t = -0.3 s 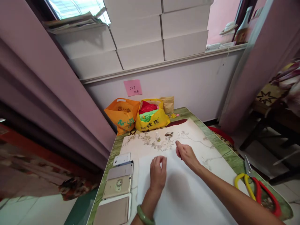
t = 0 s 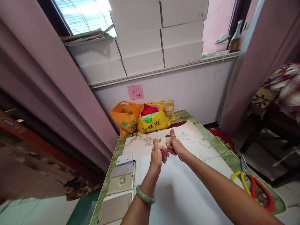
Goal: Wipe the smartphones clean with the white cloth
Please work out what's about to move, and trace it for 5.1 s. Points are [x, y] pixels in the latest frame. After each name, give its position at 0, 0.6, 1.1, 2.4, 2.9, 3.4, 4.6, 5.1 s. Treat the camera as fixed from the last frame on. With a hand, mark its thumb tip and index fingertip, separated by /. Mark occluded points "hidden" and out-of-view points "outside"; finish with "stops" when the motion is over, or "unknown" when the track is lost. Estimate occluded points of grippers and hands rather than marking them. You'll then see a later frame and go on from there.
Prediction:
rose-gold smartphone: [115, 208] [115, 208] [115, 208] [152, 185] [162, 171] [162, 171] [167, 171] [168, 172]
small spray bottle: [159, 139] [159, 139] [159, 139] [159, 139] [159, 139] hidden [175, 165] [173, 164]
left hand: [153, 140]/[167, 155] [168, 166]/[172, 173] [166, 196]/[163, 183] [158, 177]/[154, 168] [154, 162]/[165, 161] [155, 161]/[164, 161] [160, 161]/[169, 160] [161, 161]/[169, 161]
right hand: [171, 129]/[172, 147] [180, 148]/[176, 161] [177, 171]/[179, 174] [177, 169]/[178, 172] [174, 157]/[175, 157] [156, 139]/[160, 134] [177, 166]/[173, 159] [176, 167]/[171, 159]

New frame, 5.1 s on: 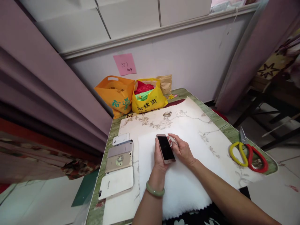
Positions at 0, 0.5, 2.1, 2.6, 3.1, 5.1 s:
rose-gold smartphone: [165, 148] [168, 151] hidden [163, 142] [164, 144] [164, 145]
small spray bottle: [171, 141] [175, 139] [180, 138] [182, 135] [181, 136] [179, 136]
right hand: [174, 143]/[169, 136] [175, 142]/[172, 135] [174, 138]/[175, 132] [176, 136]/[177, 133] [175, 137]/[176, 136] [179, 137]/[177, 130]

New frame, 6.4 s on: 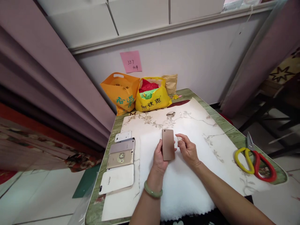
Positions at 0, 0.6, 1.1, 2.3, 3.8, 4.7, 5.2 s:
white cloth: [178, 179] [178, 179] [178, 179] [178, 179] [178, 179] [178, 179] [186, 175]
small spray bottle: [179, 140] [180, 140] [173, 149] [156, 118] stops
scissors with red and yellow handles: [253, 156] [253, 156] [253, 156] [253, 156] [251, 151] [229, 144] [238, 154]
left hand: [161, 139]/[169, 138] [163, 139]/[170, 139] [157, 140]/[165, 138] [160, 142]/[160, 139] [163, 140]/[163, 134] stops
right hand: [180, 141]/[176, 137] [182, 140]/[176, 137] [175, 150]/[169, 146] [156, 122]/[157, 118] [251, 150]/[261, 154] [220, 145]/[222, 141] [188, 129]/[194, 129]

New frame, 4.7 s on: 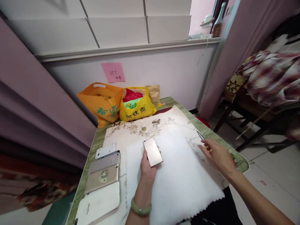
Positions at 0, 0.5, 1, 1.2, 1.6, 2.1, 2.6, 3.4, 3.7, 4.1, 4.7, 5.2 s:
rose-gold smartphone: [153, 152] [151, 153] [150, 150] [149, 150] [148, 154] [150, 160] [145, 146] [149, 150] [146, 148] [151, 156] [153, 147] [156, 152]
white cloth: [172, 180] [174, 182] [176, 190] [173, 192] [172, 187] [171, 186] [168, 185] [167, 185] [168, 186] [168, 184] stops
scissors with red and yellow handles: [207, 145] [215, 152] stops
left hand: [146, 150]/[151, 145] [145, 151]/[149, 146] [146, 152]/[153, 149] [146, 153]/[153, 150] [145, 152]/[149, 146] [147, 151]/[152, 146] [144, 152]/[150, 150] [147, 151]/[150, 146] [143, 151]/[149, 148] [148, 150]/[152, 146] [151, 153]/[152, 150] [160, 155]/[155, 147]
right hand: [200, 147]/[201, 144] [173, 135]/[178, 135] [155, 160]/[150, 157] [156, 164]/[149, 162] [152, 156]/[148, 145] [151, 156]/[147, 143] [152, 170]/[143, 159] [152, 162]/[145, 150] [154, 164]/[146, 155] [155, 154]/[148, 145] [156, 159]/[148, 154] [159, 153]/[151, 148]

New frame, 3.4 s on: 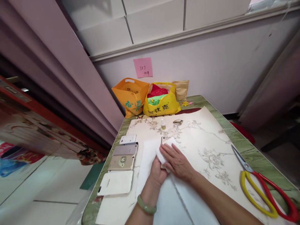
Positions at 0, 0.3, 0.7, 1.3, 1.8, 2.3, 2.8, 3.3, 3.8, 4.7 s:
rose-gold smartphone: [165, 150] [162, 147] [165, 157] [169, 148] [171, 155] [171, 154] [168, 153] [167, 158] [169, 142] [175, 163]
left hand: [162, 150]/[167, 146] [158, 150]/[165, 148] [163, 149]/[168, 147] [166, 154]/[168, 151] [174, 160]/[171, 150] [171, 160]/[172, 149] [163, 152]/[164, 147] [165, 153]/[166, 148] [164, 153]/[166, 149] [178, 155]/[178, 157]
right hand: [165, 163]/[160, 149] [166, 166]/[160, 155] [170, 156]/[164, 145] [170, 163]/[162, 155] [174, 157]/[167, 149] [178, 148]/[176, 136] [175, 152]/[169, 142] [175, 153]/[169, 143] [171, 165]/[162, 156] [181, 143]/[178, 143]

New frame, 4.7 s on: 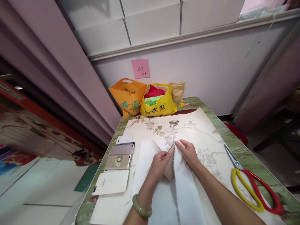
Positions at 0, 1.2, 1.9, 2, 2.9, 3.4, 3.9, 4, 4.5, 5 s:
rose-gold smartphone: [170, 162] [165, 138] [167, 159] [166, 155] [170, 150] [169, 150] [167, 150] [171, 151] [170, 149] [173, 151]
white cloth: [174, 191] [176, 185] [174, 193] [174, 191] [180, 184] [179, 181] [180, 184] [180, 185] stops
left hand: [172, 154]/[173, 156] [165, 140]/[162, 137] [165, 148]/[163, 153] [164, 147]/[162, 151] [166, 150]/[167, 149] [163, 151]/[165, 150] [158, 153]/[164, 151] [164, 153]/[167, 153] [166, 144]/[167, 155] [172, 151]/[174, 158]
right hand: [176, 143]/[173, 143] [174, 144]/[172, 148] [173, 150]/[175, 155] [175, 146]/[175, 152] [183, 139]/[179, 145] [190, 137]/[180, 141] [180, 140]/[175, 138] [178, 140]/[174, 143] [176, 143]/[173, 149] [180, 141]/[176, 148]

